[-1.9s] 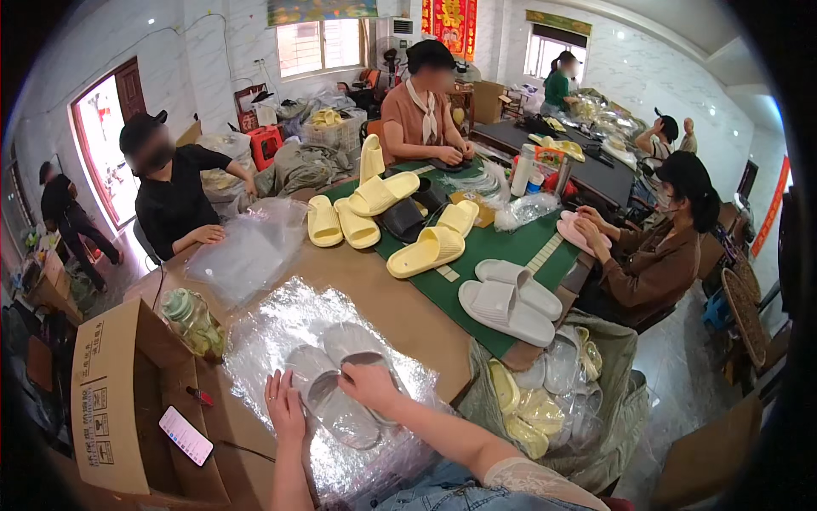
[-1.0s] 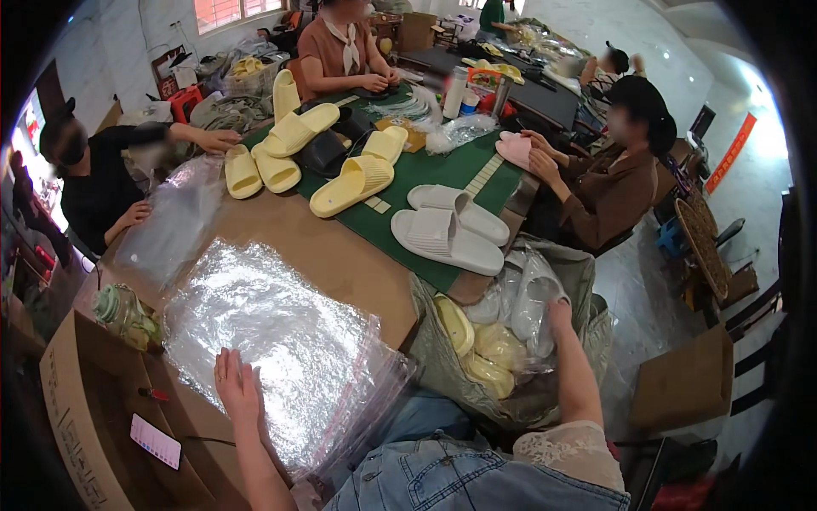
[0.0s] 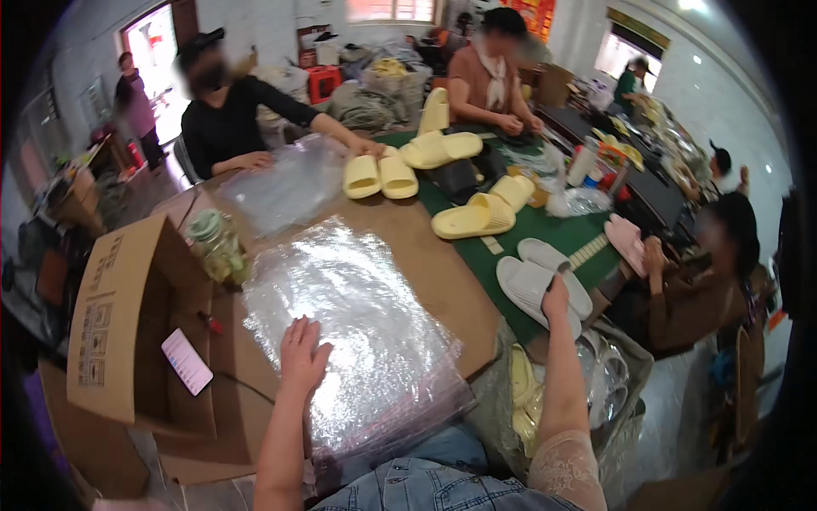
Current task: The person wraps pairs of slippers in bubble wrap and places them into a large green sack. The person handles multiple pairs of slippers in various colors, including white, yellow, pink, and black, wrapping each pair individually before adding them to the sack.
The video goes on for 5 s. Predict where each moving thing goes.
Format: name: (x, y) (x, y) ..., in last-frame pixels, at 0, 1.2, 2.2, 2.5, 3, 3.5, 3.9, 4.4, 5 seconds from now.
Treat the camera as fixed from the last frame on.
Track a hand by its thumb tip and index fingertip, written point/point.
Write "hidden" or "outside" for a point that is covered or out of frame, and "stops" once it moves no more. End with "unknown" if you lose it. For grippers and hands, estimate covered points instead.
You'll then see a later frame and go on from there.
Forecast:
pair of white slippers: (541, 284) (496, 312) (439, 380) (425, 389) (443, 385) (472, 404) (464, 415) (468, 399) (466, 388)
clear plastic bag: (355, 326) (355, 326) (337, 325) (336, 327) (337, 328) (343, 330) (349, 330) stops
left hand: (327, 347)/(316, 325) (370, 382)/(362, 361) (367, 364)/(370, 354) (368, 366)/(371, 356) (386, 384)/(356, 342) (351, 337)/(320, 306) (355, 338)/(327, 310) stops
right hand: (543, 283)/(549, 277) (517, 319)/(518, 303) (434, 395)/(442, 383) (418, 397)/(430, 388) (445, 386)/(460, 383) (489, 416)/(499, 405) (472, 432)/(470, 414) (481, 389)/(488, 378) (482, 369)/(476, 354)

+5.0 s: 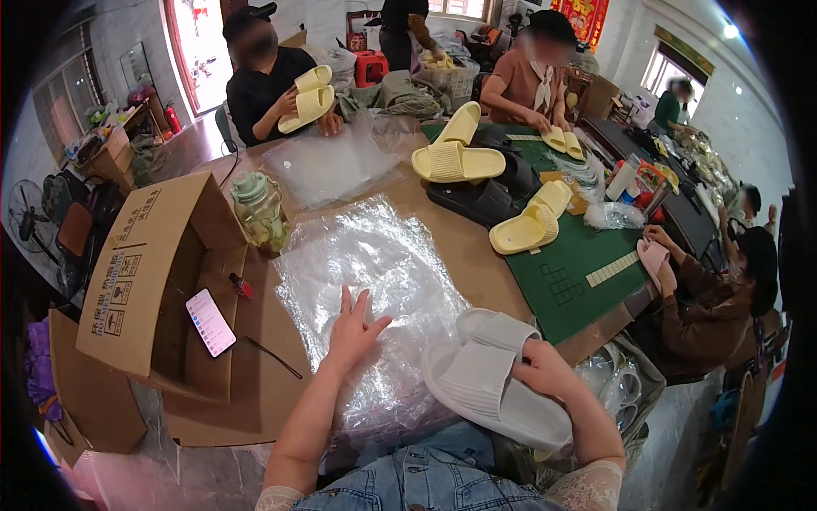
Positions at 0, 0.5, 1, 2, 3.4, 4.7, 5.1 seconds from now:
pair of white slippers: (495, 379) (468, 387) (429, 361) (403, 340) (380, 301) (581, 315) (610, 375)
clear plastic bag: (380, 313) (379, 315) (372, 316) (389, 324) (378, 313) (558, 310) (609, 377)
left hand: (389, 320)/(364, 292) (390, 321)/(365, 293) (404, 355)/(388, 314) (438, 386)/(445, 376) (354, 319)/(353, 293) (337, 317)/(331, 296) (339, 320)/(330, 298)
right hand: (511, 363)/(506, 349) (471, 390)/(484, 382) (422, 361)/(434, 358) (410, 343)/(421, 340) (383, 318)/(410, 316) (525, 319)/(529, 329) (603, 379)/(614, 379)

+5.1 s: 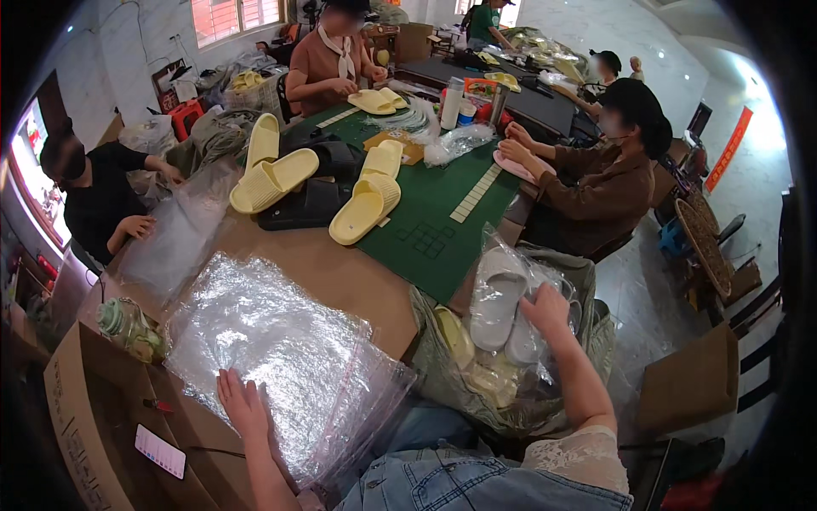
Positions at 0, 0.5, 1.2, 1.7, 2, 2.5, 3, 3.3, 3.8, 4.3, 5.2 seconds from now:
pair of white slippers: (514, 304) (522, 306) (531, 323) stops
pair of yellow slippers: (370, 194) (370, 194) (370, 194) (372, 194) (378, 217) (445, 239) (431, 245) (432, 252) (441, 259) (300, 348) (318, 322)
clear plastic bag: (517, 304) (524, 308) (531, 319) stops
left hand: (249, 386)/(231, 371) (253, 388)/(230, 371) (259, 389)/(235, 372) (265, 388)/(237, 372) (266, 388)/(239, 373) (265, 389)/(239, 373) (265, 387)/(239, 371) (265, 386)/(239, 371) (269, 384)/(242, 370) stops
right hand: (522, 298)/(535, 290) (490, 292)/(504, 272) (481, 284)/(486, 275) (350, 259)/(350, 233) (384, 284)/(379, 272) (457, 297)/(462, 280) (392, 264)/(394, 242) (427, 255)/(413, 224) (450, 256)/(441, 248) (317, 347)/(305, 344) (309, 318)/(327, 317)

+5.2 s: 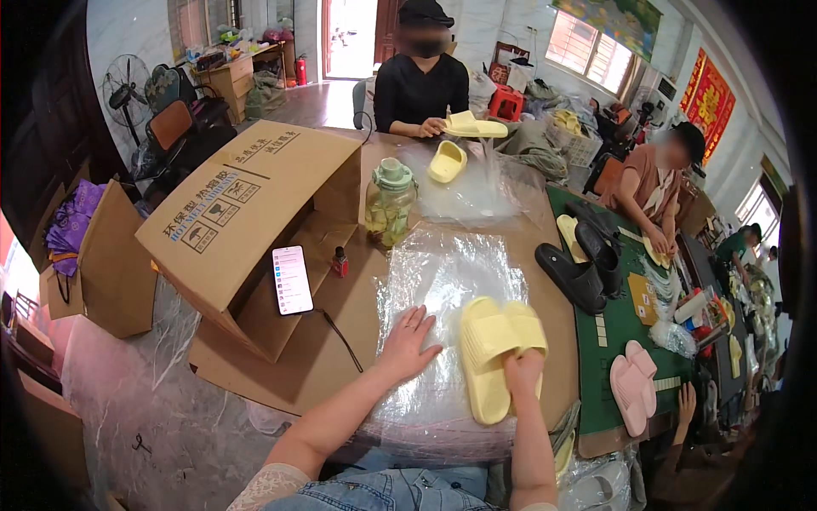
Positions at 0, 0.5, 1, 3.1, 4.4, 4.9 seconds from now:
pair of yellow slippers: (502, 354) (553, 434) (514, 445) (466, 344) (471, 348) (471, 349)
left hand: (438, 347)/(431, 317) (455, 402)/(470, 367) (452, 378)/(464, 362) (465, 432)/(495, 412) (443, 362)/(457, 332) (442, 361)/(457, 331)
right hand: (508, 347)/(514, 359) (568, 429)/(570, 416) (524, 448)/(532, 430) (457, 338)/(468, 351) (457, 391)/(463, 377) (458, 390)/(463, 378)

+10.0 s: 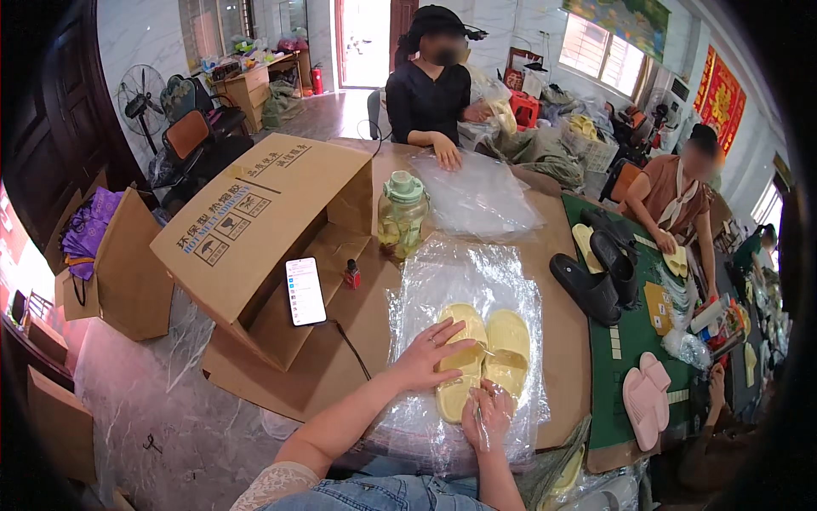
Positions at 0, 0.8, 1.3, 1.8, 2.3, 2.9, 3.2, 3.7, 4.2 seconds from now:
pair of yellow slippers: (483, 359) (483, 359) (482, 360) (482, 360) (481, 361) (479, 354) (482, 358) (472, 352) (544, 401)
clear plastic bag: (470, 355) (470, 355) (469, 356) (469, 356) (467, 358) (467, 353) (469, 355) (471, 350) (545, 398)
right hand: (471, 402)/(475, 390) (471, 403)/(475, 390) (471, 402)/(475, 391) (473, 400)/(475, 393) (502, 472)/(494, 467) (479, 368)/(499, 378) (479, 363)/(490, 373) (470, 351)/(472, 357) (551, 416)/(551, 418)

